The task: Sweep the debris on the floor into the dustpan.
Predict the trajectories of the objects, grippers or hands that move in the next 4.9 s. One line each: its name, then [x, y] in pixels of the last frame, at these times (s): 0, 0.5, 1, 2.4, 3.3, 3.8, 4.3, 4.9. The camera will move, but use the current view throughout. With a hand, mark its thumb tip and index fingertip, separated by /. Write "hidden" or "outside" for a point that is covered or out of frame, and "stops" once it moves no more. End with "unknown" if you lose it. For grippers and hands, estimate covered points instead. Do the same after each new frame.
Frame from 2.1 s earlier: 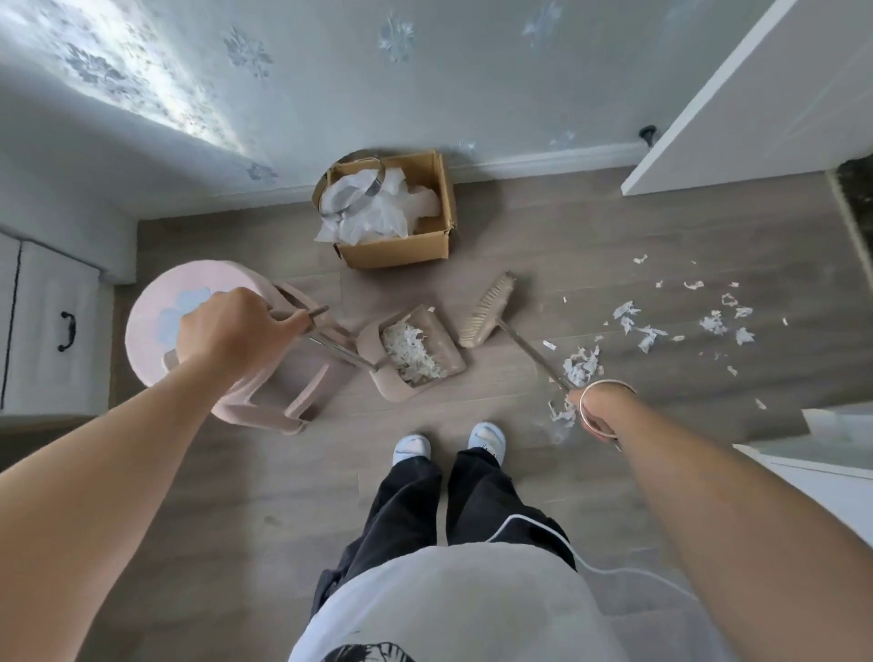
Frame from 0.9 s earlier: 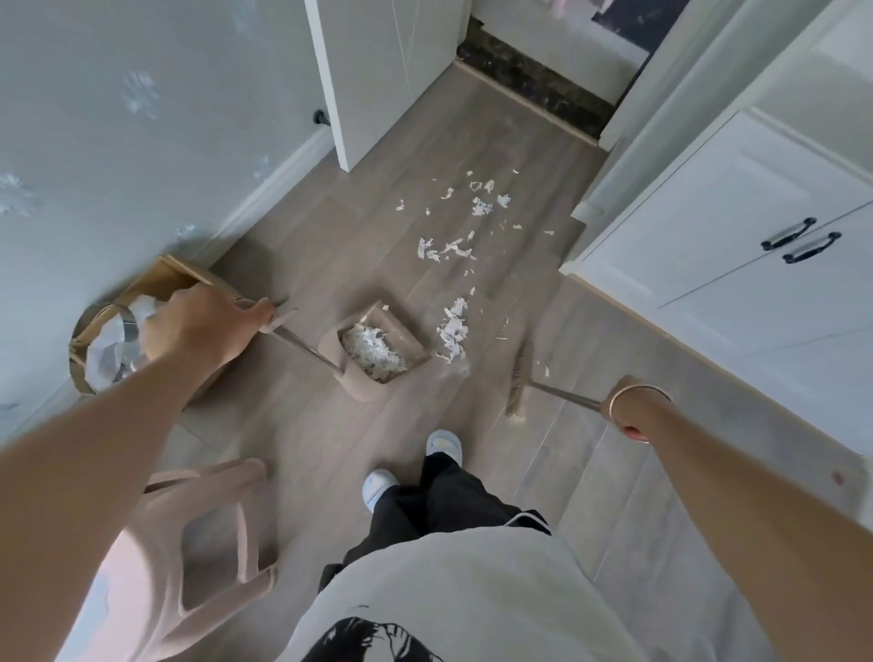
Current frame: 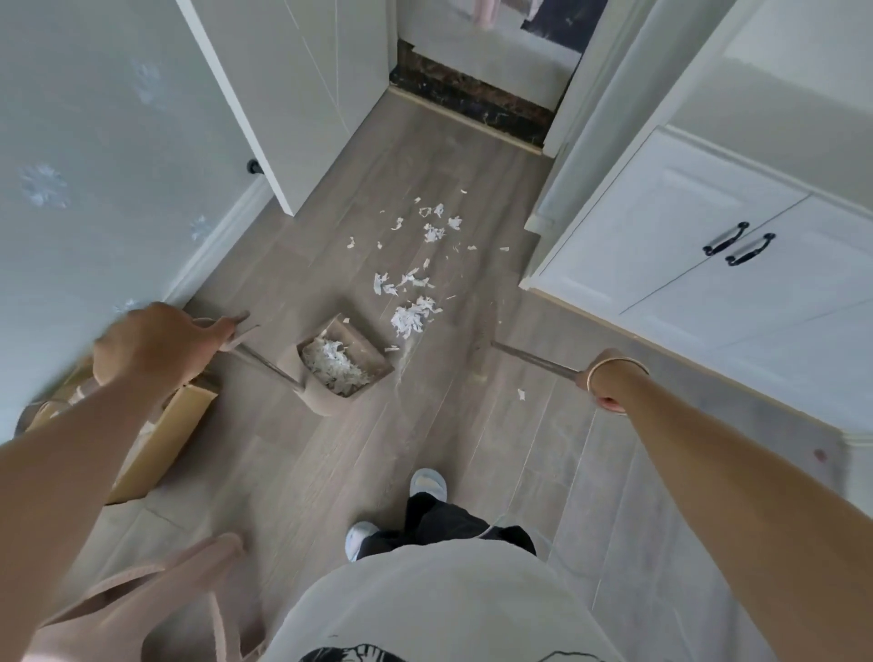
beige broom with metal handle: [512, 411] [536, 390] [418, 303] [490, 104] [411, 145] [365, 209] [357, 165] [371, 214]
beige long-handled dustpan: [336, 364] [401, 320] [299, 253] [385, 100] [316, 155] [265, 228] [273, 231] [318, 294]
white paper scraps: [413, 284] [413, 284] [413, 284] [413, 284] [413, 284] [394, 287] stops
left hand: [229, 320]/[193, 365] [295, 276]/[273, 310] [189, 189]/[151, 220] [289, 77]/[277, 108] [207, 141]/[196, 189] [158, 210]/[141, 247] [170, 246]/[167, 291] [213, 329]/[217, 373]

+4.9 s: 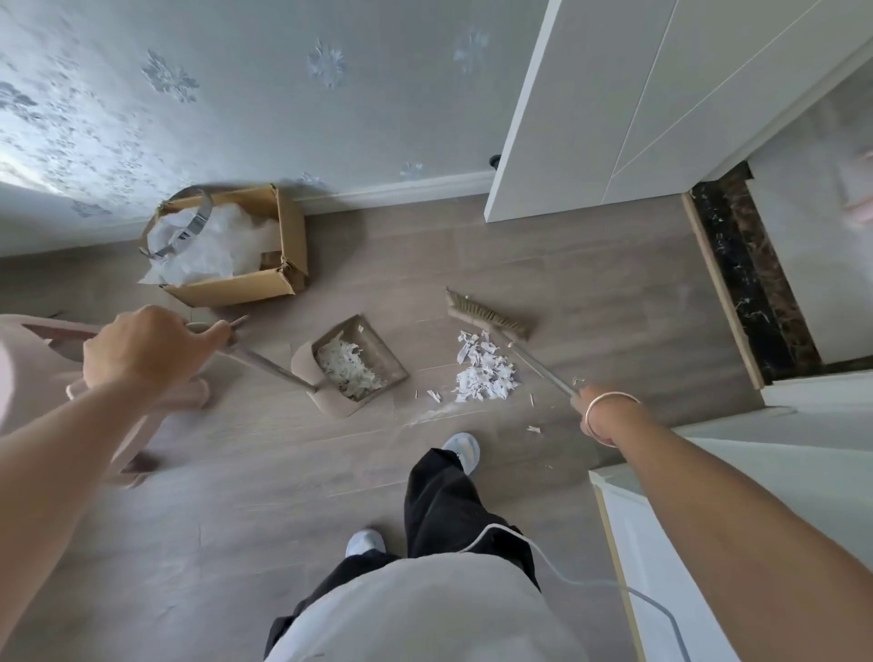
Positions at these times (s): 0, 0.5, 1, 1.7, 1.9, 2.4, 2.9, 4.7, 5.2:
beige broom with metal handle: [494, 326] [415, 469] [526, 453] [673, 475] [644, 475] [525, 495] [493, 549] [479, 426] [456, 445]
beige long-handled dustpan: [349, 366] [251, 505] [301, 527] [542, 448] [525, 446] [376, 470] [309, 545] [310, 537] [326, 632]
white paper scraps: [484, 371] [440, 440] [437, 428] stops
left hand: [229, 321]/[191, 359] [101, 478]/[51, 533] [129, 520]/[80, 580] [420, 418]/[386, 457] [393, 420]/[354, 457] [204, 477]/[170, 524] [155, 525]/[123, 568] [125, 644]/outside outside
right hand: [591, 419]/[587, 403] [532, 580]/[535, 560] [622, 558]/[627, 554] [724, 574]/[714, 570] [681, 564]/[676, 555] [558, 591]/[561, 606] [583, 640]/[591, 656] [538, 484]/[534, 488] [559, 487]/[560, 493]

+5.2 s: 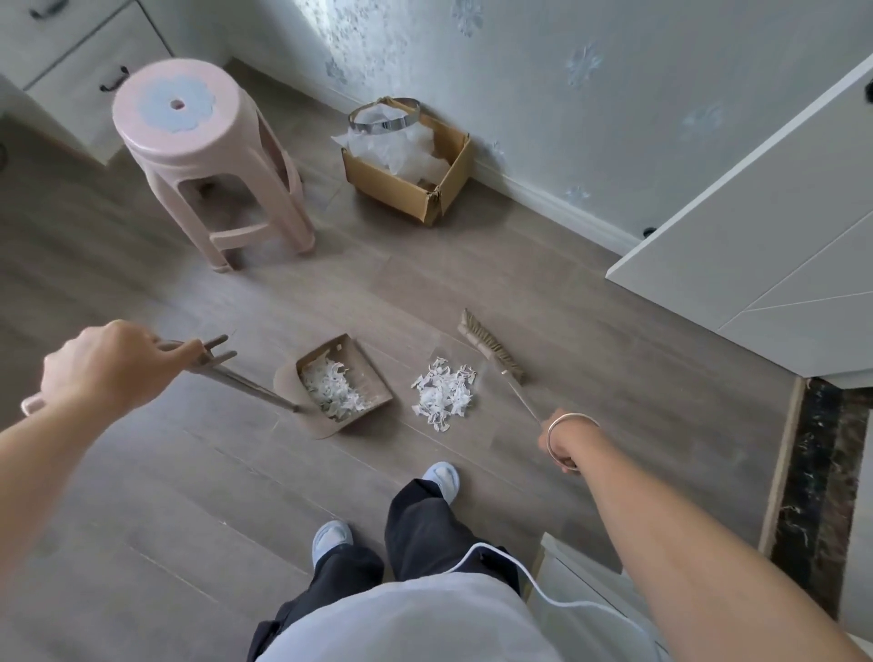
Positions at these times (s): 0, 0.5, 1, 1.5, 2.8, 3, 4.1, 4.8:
beige broom with metal handle: [496, 358] [411, 437] [413, 453] [299, 464] [308, 444] [315, 444] [202, 505] outside
beige long-handled dustpan: [333, 385] [269, 483] [232, 500] [232, 502] [211, 518] [196, 532] [8, 597] outside
white paper scraps: [443, 392] [443, 392] [443, 392] [268, 478] [208, 520] [195, 534] [3, 599] outside
left hand: [197, 346]/[147, 394] [149, 440]/[93, 482] [157, 461]/[106, 503] [169, 454]/[117, 494] [131, 488]/[71, 541] [56, 519]/outside outside outside
right hand: [553, 442]/[549, 450] [460, 550]/[467, 542] [458, 545]/[470, 547] [363, 548]/[373, 545] [402, 507]/[417, 510] [404, 507]/[408, 504] [325, 506]/[334, 507] [153, 649]/[167, 648]

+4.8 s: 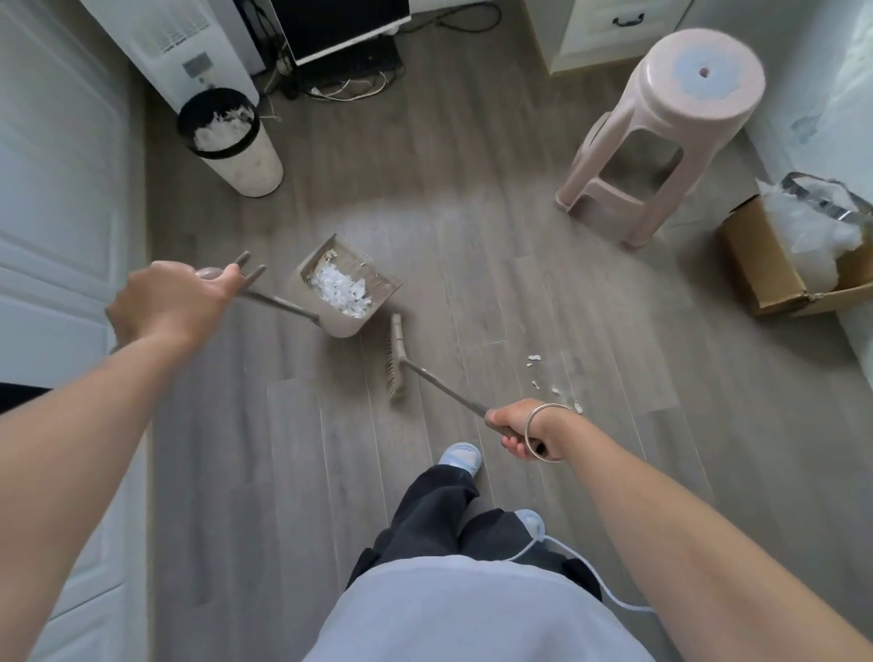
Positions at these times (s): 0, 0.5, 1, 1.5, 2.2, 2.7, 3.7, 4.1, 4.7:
beige broom with metal handle: [401, 360] [478, 357] [590, 396] [696, 426] [619, 423] [661, 401] [586, 399] [605, 379] [567, 397]
beige long-handled dustpan: [342, 287] [380, 299] [499, 329] [559, 399] [575, 403] [567, 401] [557, 400] [547, 391] [467, 322]
white paper scraps: [340, 287] [376, 299] [486, 328] [539, 392] [555, 399] [549, 398] [543, 397] [532, 388] [459, 319]
left hand: [238, 259]/[201, 301] [296, 258]/[261, 293] [436, 268]/[397, 286] [528, 322]/[483, 325] [537, 333]/[488, 334] [533, 334]/[490, 339] [525, 339]/[479, 346] [489, 327]/[445, 344] [381, 278]/[347, 305]
right hand: [491, 425]/[496, 433] [562, 439]/[574, 449] [649, 508]/[660, 526] [771, 566]/[765, 568] [661, 533]/[649, 536] [722, 513]/[719, 516] [634, 503]/[628, 505] [691, 487]/[680, 485] [612, 487]/[611, 484]

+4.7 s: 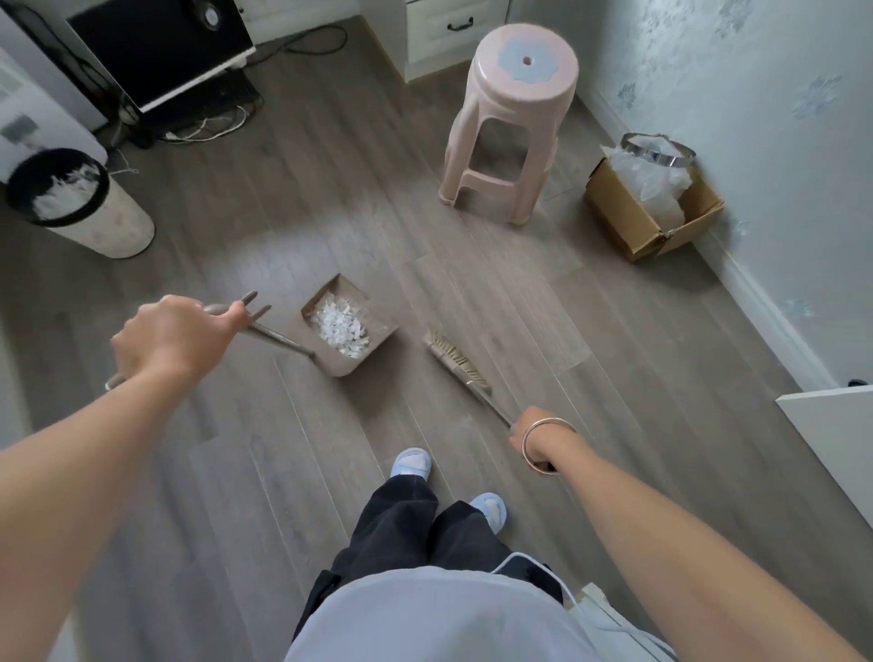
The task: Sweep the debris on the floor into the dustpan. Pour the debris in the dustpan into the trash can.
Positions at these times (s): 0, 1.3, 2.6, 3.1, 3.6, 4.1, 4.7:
beige broom with metal handle: [464, 371] [352, 386] [23, 206] outside outside outside outside
beige long-handled dustpan: [342, 325] [278, 398] outside outside outside outside outside
white paper scraps: [340, 325] [272, 399] outside outside outside outside outside
left hand: [236, 303]/[207, 338] [184, 389]/[149, 424] outside outside outside outside outside
right hand: [519, 442]/[521, 439] [411, 452]/[419, 451] [137, 163]/[146, 155] outside outside outside outside

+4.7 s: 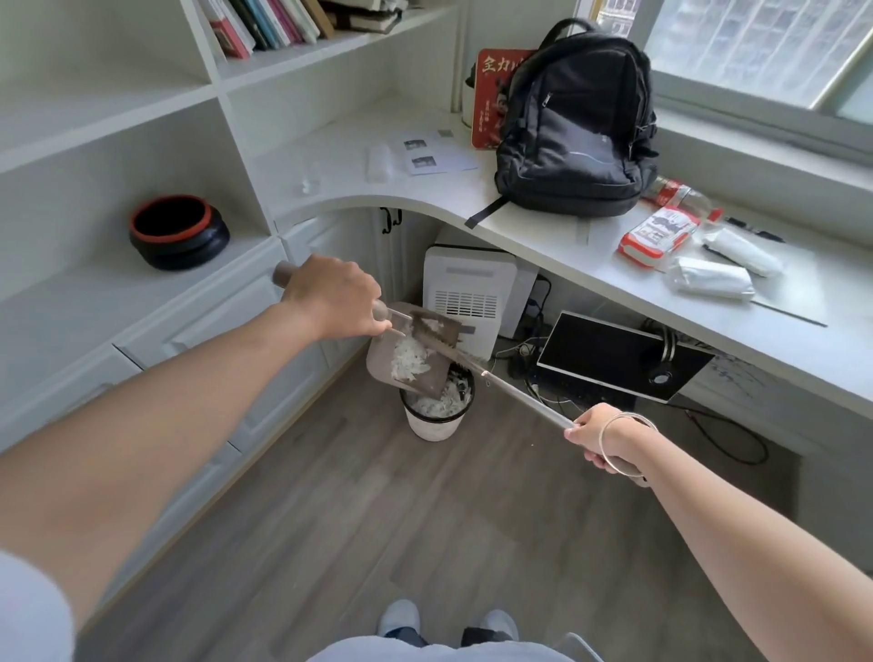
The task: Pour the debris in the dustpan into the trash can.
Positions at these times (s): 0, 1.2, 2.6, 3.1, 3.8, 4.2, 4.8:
beige broom with metal handle: [461, 358] [489, 383] [469, 396] [482, 390] [458, 377] [463, 407] [473, 371]
beige long-handled dustpan: [412, 349] [426, 359] [428, 377] [432, 360] [421, 351] [413, 348] [435, 352]
white paper scraps: [409, 358] [422, 375] [426, 399] [433, 396] [423, 398] [432, 416] [432, 416]
left hand: [397, 309]/[354, 309] [401, 324]/[367, 318] [386, 334]/[353, 324] [391, 325]/[357, 319] [363, 326]/[328, 322] [356, 324]/[322, 321] [377, 326]/[342, 317]
right hand: [573, 436]/[575, 445] [619, 462]/[618, 467] [596, 471]/[595, 461] [613, 471]/[608, 461] [573, 454]/[576, 451] [587, 474]/[589, 472] [587, 453]/[583, 447]

